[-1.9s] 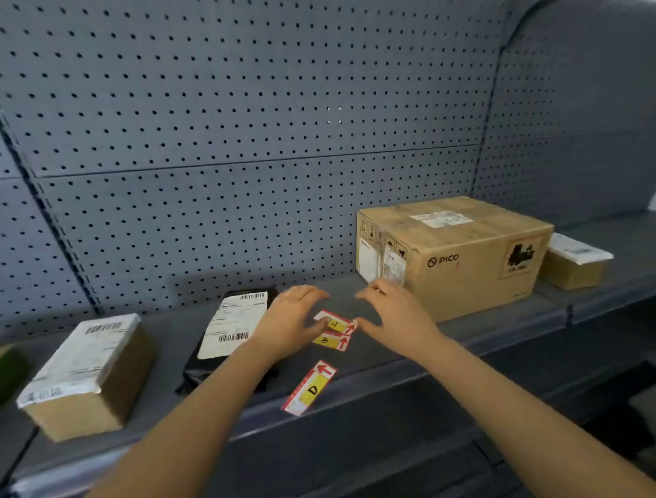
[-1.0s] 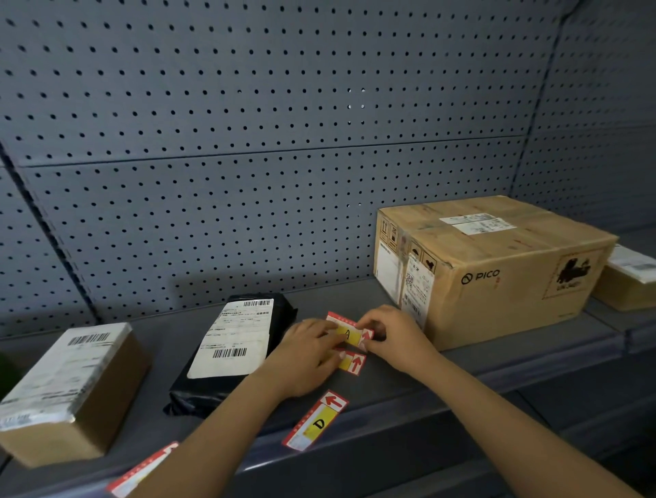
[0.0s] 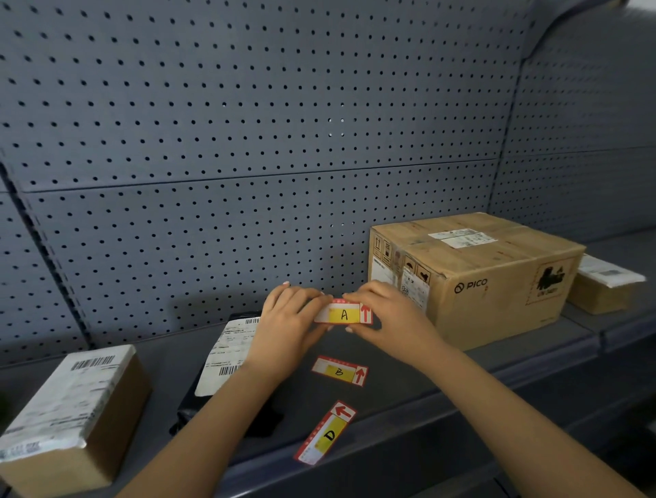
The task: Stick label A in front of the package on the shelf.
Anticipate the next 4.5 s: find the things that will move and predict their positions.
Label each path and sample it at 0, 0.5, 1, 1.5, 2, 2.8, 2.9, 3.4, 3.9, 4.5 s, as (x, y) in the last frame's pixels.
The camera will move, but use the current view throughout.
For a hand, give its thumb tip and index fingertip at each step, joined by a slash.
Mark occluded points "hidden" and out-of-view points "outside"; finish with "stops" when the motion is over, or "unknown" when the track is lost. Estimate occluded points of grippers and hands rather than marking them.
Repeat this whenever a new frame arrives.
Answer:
red and yellow label A: (343, 313) (291, 311) (80, 455) hidden hidden hidden hidden hidden hidden hidden
left hand: (328, 321)/(327, 298) (253, 341)/(245, 308) outside unknown
right hand: (347, 325)/(342, 291) (297, 324)/(291, 295) (98, 465)/(72, 421) unknown

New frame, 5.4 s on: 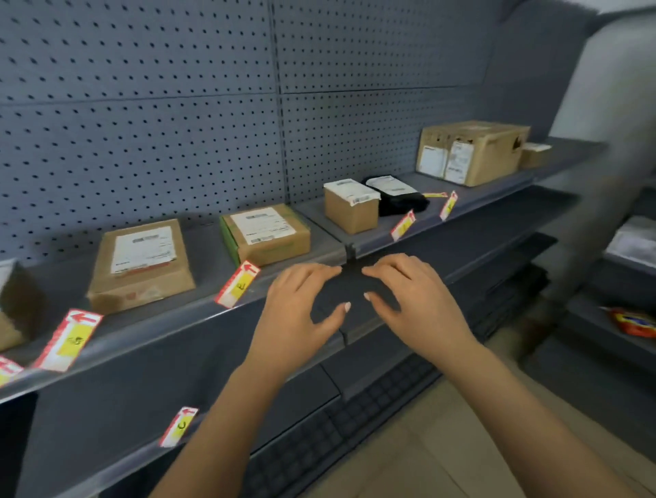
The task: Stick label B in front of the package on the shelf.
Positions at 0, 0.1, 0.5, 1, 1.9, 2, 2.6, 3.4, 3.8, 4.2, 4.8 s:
red and yellow label B: (435, 195) (435, 195) (435, 195) (435, 195) (435, 195) (435, 195) (434, 193) (447, 169) (450, 171) (461, 197) (446, 302)
left hand: (347, 301)/(339, 269) (393, 297)/(385, 265) (468, 276)/(463, 247) (466, 204)/(465, 185) (454, 176)/(448, 164) (450, 177)/(443, 167) (436, 192)/(430, 182) (447, 171)/(440, 162) (455, 174)/(444, 164) (487, 209)/(467, 194) (485, 344)/(469, 327)
right hand: (372, 295)/(369, 270) (421, 293)/(418, 269) (495, 275)/(491, 252) (480, 212)/(478, 196) (460, 180)/(457, 171) (456, 182)/(451, 173) (444, 194)/(439, 189) (459, 169)/(452, 155) (460, 175)/(451, 161) (468, 201)/(457, 185) (454, 305)/(435, 285)

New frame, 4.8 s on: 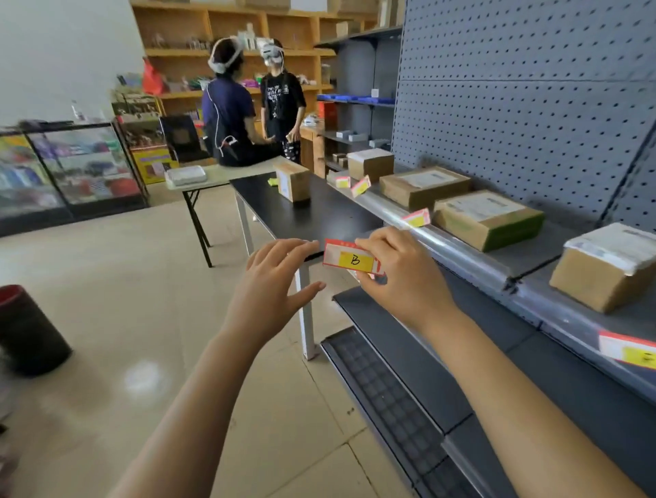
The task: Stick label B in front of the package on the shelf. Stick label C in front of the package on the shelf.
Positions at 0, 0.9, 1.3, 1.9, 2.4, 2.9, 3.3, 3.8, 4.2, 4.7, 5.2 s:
red and yellow label B: (353, 258) (339, 182) (379, 189) (386, 206) (386, 201) (384, 208) (378, 204) stops
left hand: (322, 285)/(314, 244) (313, 185)/(314, 164) (349, 191)/(355, 176) (356, 192)/(366, 184) (350, 193)/(360, 183) (354, 194)/(362, 181) (350, 194)/(358, 182) (333, 205)/(346, 196) (326, 218)/(337, 207) (331, 258)/(339, 250) (349, 279)/(356, 267)
right hand: (359, 273)/(359, 242) (335, 187)/(339, 170) (375, 192)/(377, 176) (382, 206)/(382, 191) (382, 204)/(381, 186) (380, 204)/(381, 196) (370, 201)/(373, 194) (346, 215)/(354, 207) (337, 228)/(345, 219) (344, 274)/(348, 264) (371, 288)/(371, 271)

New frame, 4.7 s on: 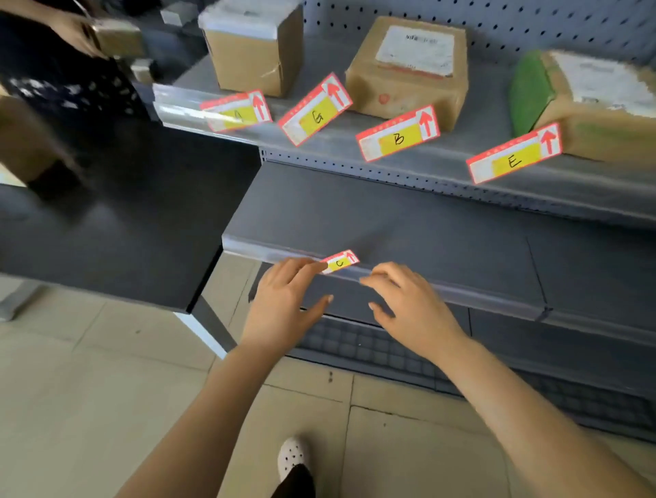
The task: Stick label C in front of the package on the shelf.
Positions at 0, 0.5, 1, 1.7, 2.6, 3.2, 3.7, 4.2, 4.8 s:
red and yellow label C: (339, 262) (335, 263) (336, 243) (478, 258) outside (645, 163) (648, 156) (613, 182) (625, 185)
left hand: (330, 293)/(322, 265) (321, 282)/(317, 257) (324, 265)/(318, 243) (461, 276)/(448, 217) (645, 180)/(653, 125) (607, 187)/(619, 140) (612, 197)/(615, 148) (615, 198)/(616, 152) (615, 205)/(616, 157)
right hand: (374, 305)/(363, 281) (358, 273)/(341, 249) (350, 255)/(345, 231) (494, 287)/(507, 238) outside outside outside outside outside

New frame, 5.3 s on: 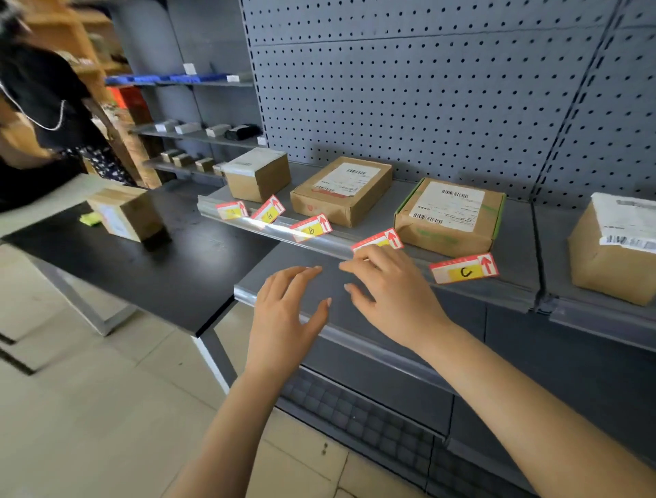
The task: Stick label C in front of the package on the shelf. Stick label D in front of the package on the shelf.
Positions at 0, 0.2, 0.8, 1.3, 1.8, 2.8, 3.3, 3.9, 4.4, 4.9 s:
red and yellow label D: outside outside outside outside outside outside outside outside (567, 398) (513, 326)
left hand: (328, 299)/(318, 270) (311, 296)/(301, 265) (457, 359)/(468, 321) outside outside outside outside outside (556, 464)/(543, 410) (501, 374)/(488, 326)
right hand: (353, 286)/(346, 267) (334, 287)/(329, 269) (506, 386)/(517, 357) outside outside outside outside outside (624, 437)/(616, 372) (550, 358)/(548, 308)

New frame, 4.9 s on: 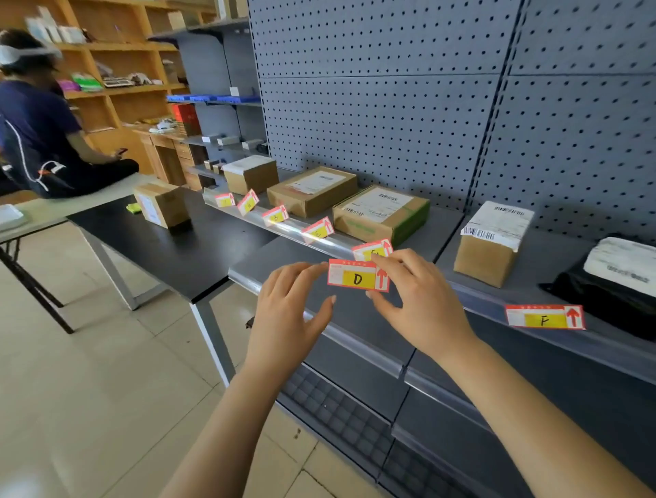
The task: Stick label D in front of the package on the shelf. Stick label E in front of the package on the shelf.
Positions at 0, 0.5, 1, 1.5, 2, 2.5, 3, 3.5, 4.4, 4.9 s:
red and yellow label D: (358, 275) (446, 266) (490, 285) (494, 287) (481, 299) stops
left hand: (331, 297)/(324, 264) (409, 277)/(408, 248) (442, 281)/(441, 258) (444, 290)/(448, 264) (442, 289)/(446, 263) (450, 289)/(456, 261) (429, 305)/(434, 282) (370, 350)/(369, 320) (245, 259)/(247, 240) (291, 240)/(293, 220)
right hand: (371, 294)/(374, 261) (465, 279)/(461, 250) (514, 292)/(504, 263) (518, 299)/(505, 265) (506, 298)/(495, 283) (490, 291)/(486, 277) (459, 321)/(457, 306) (398, 349)/(394, 327) (269, 269)/(268, 251) (320, 238)/(318, 217)

